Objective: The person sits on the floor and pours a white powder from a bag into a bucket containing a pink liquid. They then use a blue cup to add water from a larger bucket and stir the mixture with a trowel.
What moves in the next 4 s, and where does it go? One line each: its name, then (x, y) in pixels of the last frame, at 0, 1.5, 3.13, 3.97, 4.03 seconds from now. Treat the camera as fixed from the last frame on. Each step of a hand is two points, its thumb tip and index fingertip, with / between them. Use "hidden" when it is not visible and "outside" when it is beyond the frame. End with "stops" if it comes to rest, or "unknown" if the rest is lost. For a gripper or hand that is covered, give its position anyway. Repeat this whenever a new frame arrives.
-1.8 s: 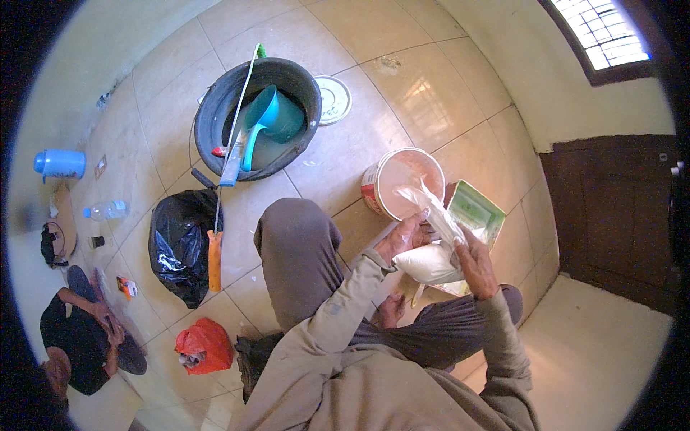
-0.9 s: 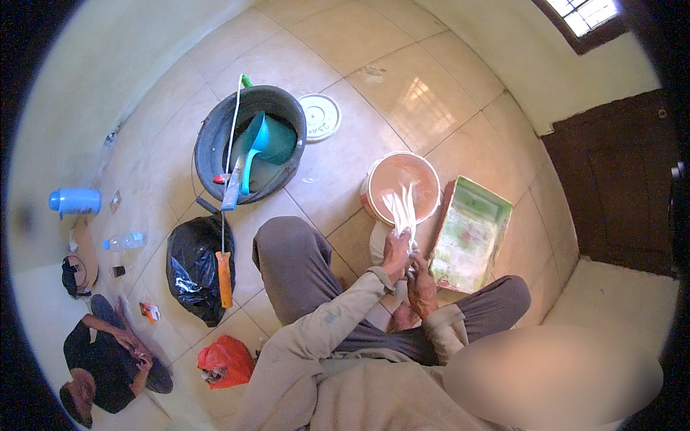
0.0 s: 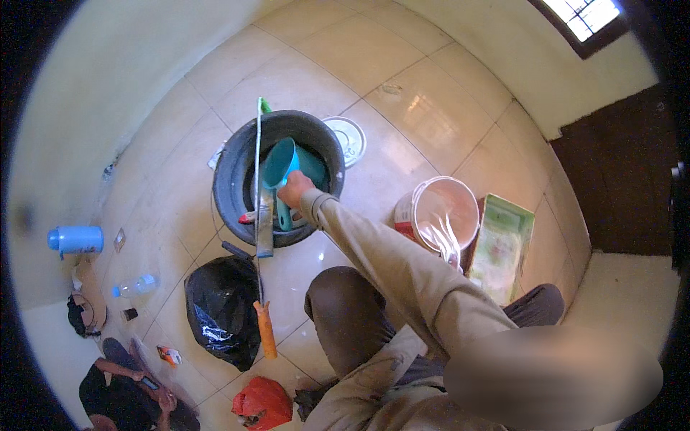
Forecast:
white plastic bag: (442, 241) (429, 255) (438, 246) stops
blue plastic water scoop: (289, 167) (493, 203) (291, 169) stops
left hand: (445, 271)/(448, 277) (444, 253)/(448, 259) (444, 260)/(447, 263) (456, 246)/(460, 247) (460, 245)/(462, 244)
right hand: (276, 191)/(285, 185) (512, 255)/(516, 234) (309, 191)/(306, 188) (440, 284)/(452, 257) (443, 281)/(453, 258)

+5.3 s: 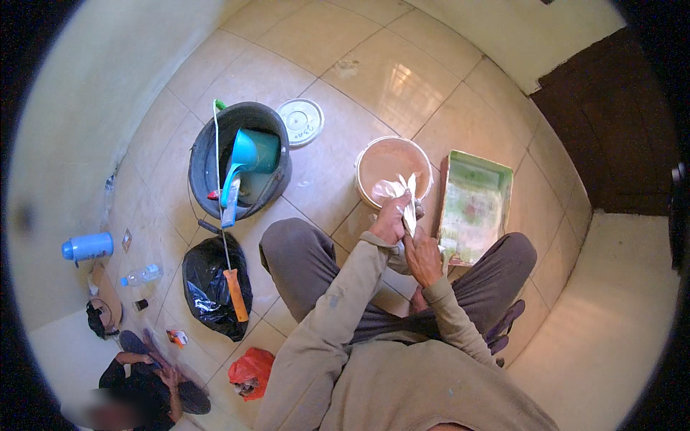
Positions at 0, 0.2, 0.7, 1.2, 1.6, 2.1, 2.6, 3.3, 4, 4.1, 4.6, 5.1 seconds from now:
left hand: (409, 192)/(413, 195) (403, 187)/(409, 189) (407, 186)/(411, 188) (399, 177)/(406, 176) (386, 168)/(404, 163) (397, 174)/(407, 176) (406, 176)/(407, 178) (403, 179)/(405, 177) (390, 170)/(404, 173) (393, 171)/(405, 174) (395, 176)/(402, 177) (390, 171)/(400, 170)
right hand: (404, 236)/(411, 236) (401, 238)/(408, 239) (408, 247)/(415, 249) (412, 253)/(417, 251) (422, 235)/(415, 245) (420, 235)/(413, 245) (420, 237)/(413, 247) (420, 237)/(411, 247) (423, 235)/(413, 238) (424, 236)/(413, 238) (425, 244)/(416, 244) (427, 237)/(416, 239)

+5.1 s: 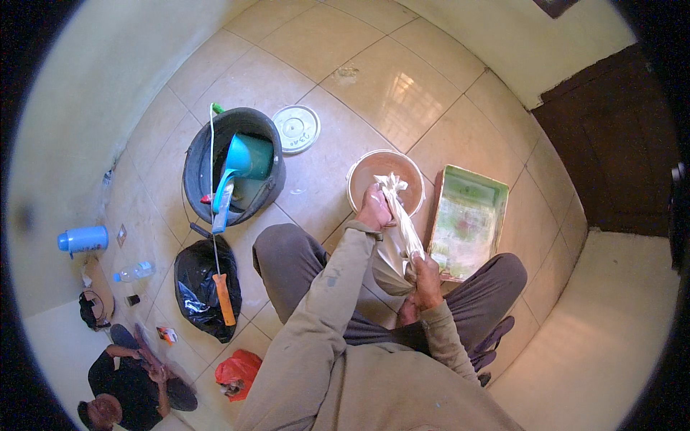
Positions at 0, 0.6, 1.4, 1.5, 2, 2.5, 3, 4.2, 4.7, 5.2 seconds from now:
white plastic bag: (399, 239) (402, 240) (398, 239) (399, 239) (394, 238) (401, 233) (444, 253) (418, 265) (420, 271) (419, 273)
paintbrush: hidden hidden hidden hidden hidden hidden hidden (468, 235) (462, 218) (469, 205)
left hand: (382, 182)/(393, 181) (391, 193)/(396, 191) (391, 189)/(382, 185) (391, 192)/(381, 187) (384, 191)/(380, 185) (392, 189)/(388, 177) (458, 224)/(451, 210) (441, 220)/(439, 215) (437, 231)/(438, 228) (437, 231)/(436, 231)
right hand: (415, 251)/(405, 253) (409, 260)/(417, 239) (406, 246)/(408, 230) (406, 245)/(409, 230) (404, 246)/(409, 232) (408, 256)/(416, 236) (437, 264)/(442, 256) (470, 259)/(475, 256) (473, 231)/(476, 231) (479, 229)/(483, 227)

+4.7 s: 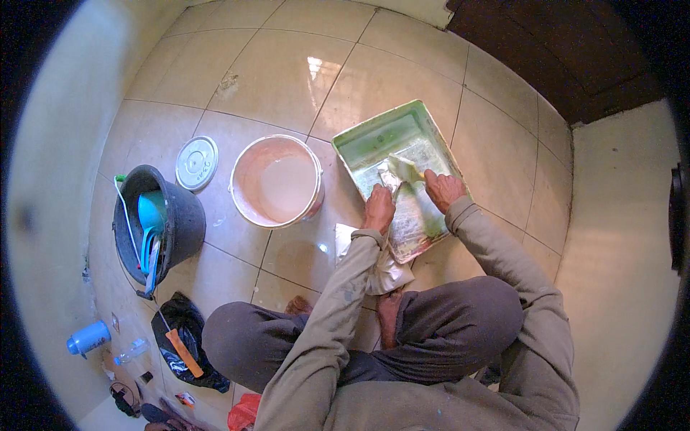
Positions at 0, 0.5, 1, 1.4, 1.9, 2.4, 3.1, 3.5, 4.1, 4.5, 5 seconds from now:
white plastic bag: (386, 252) (386, 255) (389, 257) (388, 258) (388, 234) (388, 247) (386, 251) (384, 266) (360, 246) stops
paintbrush: (410, 171) (408, 154) (402, 158) (401, 177) (440, 157) (404, 186) (418, 191) (405, 182) stops
left hand: (387, 199)/(388, 195) (387, 200)/(387, 200) (389, 202)/(388, 200) (387, 205)/(388, 204) (393, 198)/(394, 195) (394, 208)/(397, 210) (399, 205)/(385, 198) (388, 213)/(382, 201) (390, 221)/(384, 206) (393, 222)/(387, 208) (393, 223)/(389, 215)
right hand: (430, 181)/(433, 179) (434, 175)/(437, 171) (425, 174)/(427, 170) (427, 185)/(429, 182) (451, 178)/(458, 173) (426, 197)/(429, 196) (439, 208)/(445, 204) (430, 202)/(435, 197) (432, 193)/(436, 190) (438, 188)/(438, 183) (432, 189)/(434, 186)

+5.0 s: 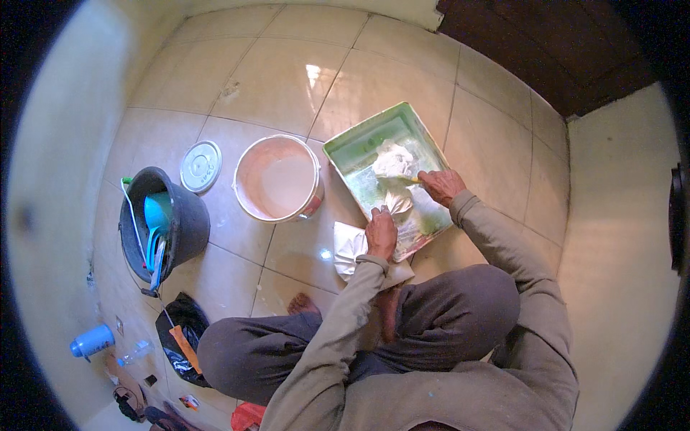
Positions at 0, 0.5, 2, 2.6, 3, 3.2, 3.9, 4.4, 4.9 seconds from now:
white plastic bag: (358, 246) (357, 243) (391, 225) (371, 260) (228, 330) (158, 349) (230, 299) (239, 277) (240, 277)
paintbrush: (399, 179) (395, 173) hidden (430, 198) stops
left hand: (388, 218)/(384, 210) (387, 222)/(383, 214) (392, 232)/(378, 212) (342, 274)/(330, 258) (237, 354)/(220, 335) (169, 361)/(162, 337) (220, 300)/(216, 294) (249, 298)/(246, 296) (246, 302)/(238, 297)
right hand: (424, 184)/(426, 181) (419, 178)/(420, 174) (406, 219)/(405, 203) (389, 275)/(375, 249) (280, 376)/(252, 334) (184, 366)/(181, 350) (230, 282)/(233, 267) (253, 275)/(252, 267) (258, 279)/(255, 271)

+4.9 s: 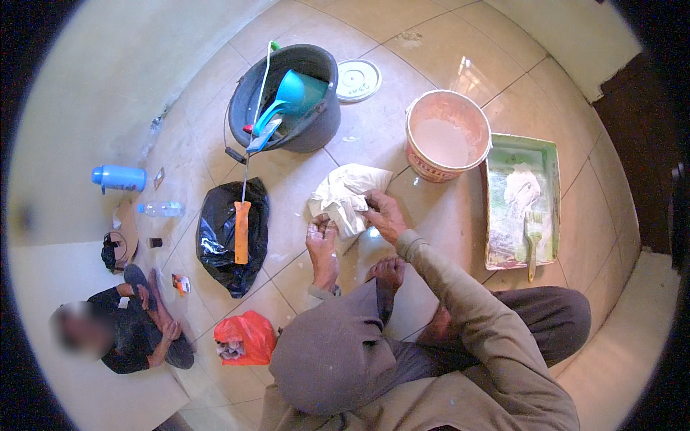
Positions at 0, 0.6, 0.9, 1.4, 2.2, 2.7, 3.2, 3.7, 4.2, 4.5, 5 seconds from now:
left hand: (334, 222)/(328, 214) (338, 206)/(332, 199) (330, 201)/(327, 194) (335, 215)/(326, 206) (312, 186)/(300, 174) (303, 130)/(300, 128) (301, 146)/(289, 147) (322, 106)/(305, 127) (308, 146)/(297, 133) (304, 154)/(296, 145) (290, 145)/(287, 139)
right hand: (359, 210)/(359, 201) (371, 192)/(363, 185) (380, 198)/(373, 189) (385, 205)/(380, 192) (452, 185)/(448, 173) (443, 173)/(442, 167) (482, 173)/(475, 165) (444, 161)/(440, 156) (320, 134)/(321, 130) (317, 156)/(318, 152) (315, 148)/(315, 144)

